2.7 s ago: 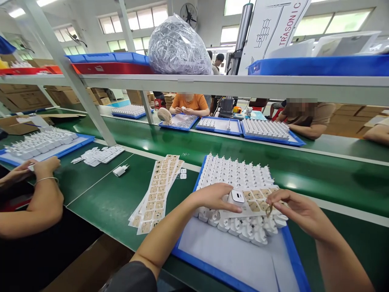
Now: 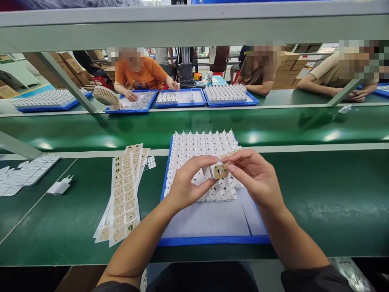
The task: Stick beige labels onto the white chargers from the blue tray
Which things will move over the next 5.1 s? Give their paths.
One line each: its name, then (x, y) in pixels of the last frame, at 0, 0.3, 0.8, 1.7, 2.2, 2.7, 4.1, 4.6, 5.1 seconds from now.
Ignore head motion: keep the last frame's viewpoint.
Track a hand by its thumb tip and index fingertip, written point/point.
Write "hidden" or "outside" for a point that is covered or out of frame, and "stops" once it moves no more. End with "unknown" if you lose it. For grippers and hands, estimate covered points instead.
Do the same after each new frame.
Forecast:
right hand: (227, 166)/(230, 162) (227, 166)/(230, 161) (229, 165)/(231, 160) (226, 166)/(228, 161) (225, 167)/(228, 161) (224, 167)/(228, 161) (214, 177)/(218, 162) (221, 167)/(224, 166) (212, 176)/(219, 165)

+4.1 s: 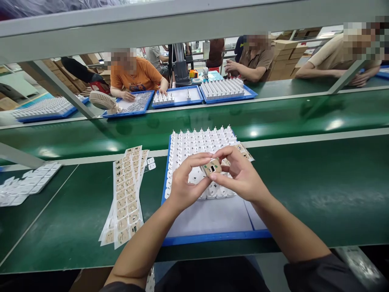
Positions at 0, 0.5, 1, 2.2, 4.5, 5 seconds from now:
white USB charger: (210, 168) (215, 172) (214, 170) (210, 171) (34, 204) (34, 204)
right hand: (210, 175)/(213, 160) (217, 165)/(220, 164) (209, 174)/(215, 163) (218, 167)/(214, 162) (142, 291)/outside (263, 289)/outside

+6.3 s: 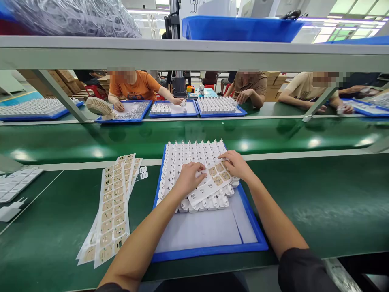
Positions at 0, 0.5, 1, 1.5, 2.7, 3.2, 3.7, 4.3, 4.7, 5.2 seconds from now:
partly used sheet of beige labels: (210, 182) (212, 185) (199, 192) (202, 191) (210, 177) (208, 175) (216, 164) stops
beige label: hidden hidden hidden hidden (214, 170) (216, 168) (237, 166) (239, 167) (232, 195) (218, 186)
left hand: (205, 174)/(205, 171) (203, 178)/(204, 179) (204, 180)/(201, 185) (203, 180)/(200, 184) (212, 179)/(214, 168) (212, 176)/(215, 173) (225, 202)/(229, 187) (230, 211)/(229, 211) (208, 195)/(205, 168) (206, 179)/(210, 164)
right hand: (227, 160)/(218, 159) (233, 168)/(222, 167) (209, 179)/(202, 180) (208, 179)/(202, 178) (217, 170)/(215, 164) (221, 172)/(219, 166) (246, 165)/(245, 165) (251, 167)/(249, 167) (241, 189)/(242, 189) (222, 180)/(224, 181)

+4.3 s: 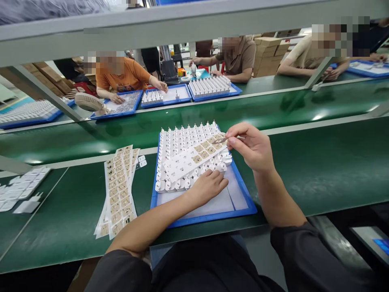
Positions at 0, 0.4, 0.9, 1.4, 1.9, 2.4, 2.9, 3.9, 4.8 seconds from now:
beige label: (220, 140) (211, 164) (201, 160) (198, 156) stops
left hand: (222, 184)/(221, 184) (190, 168)/(191, 146) (192, 156)/(196, 142) (199, 162)/(197, 144) stops
right hand: (230, 138)/(229, 139) (218, 158)/(219, 158) (204, 154)/(207, 154) (203, 151)/(205, 150) (202, 152)/(205, 151) (203, 152)/(205, 151) (203, 152)/(205, 151) (200, 153)/(204, 152) (200, 151)/(203, 152)

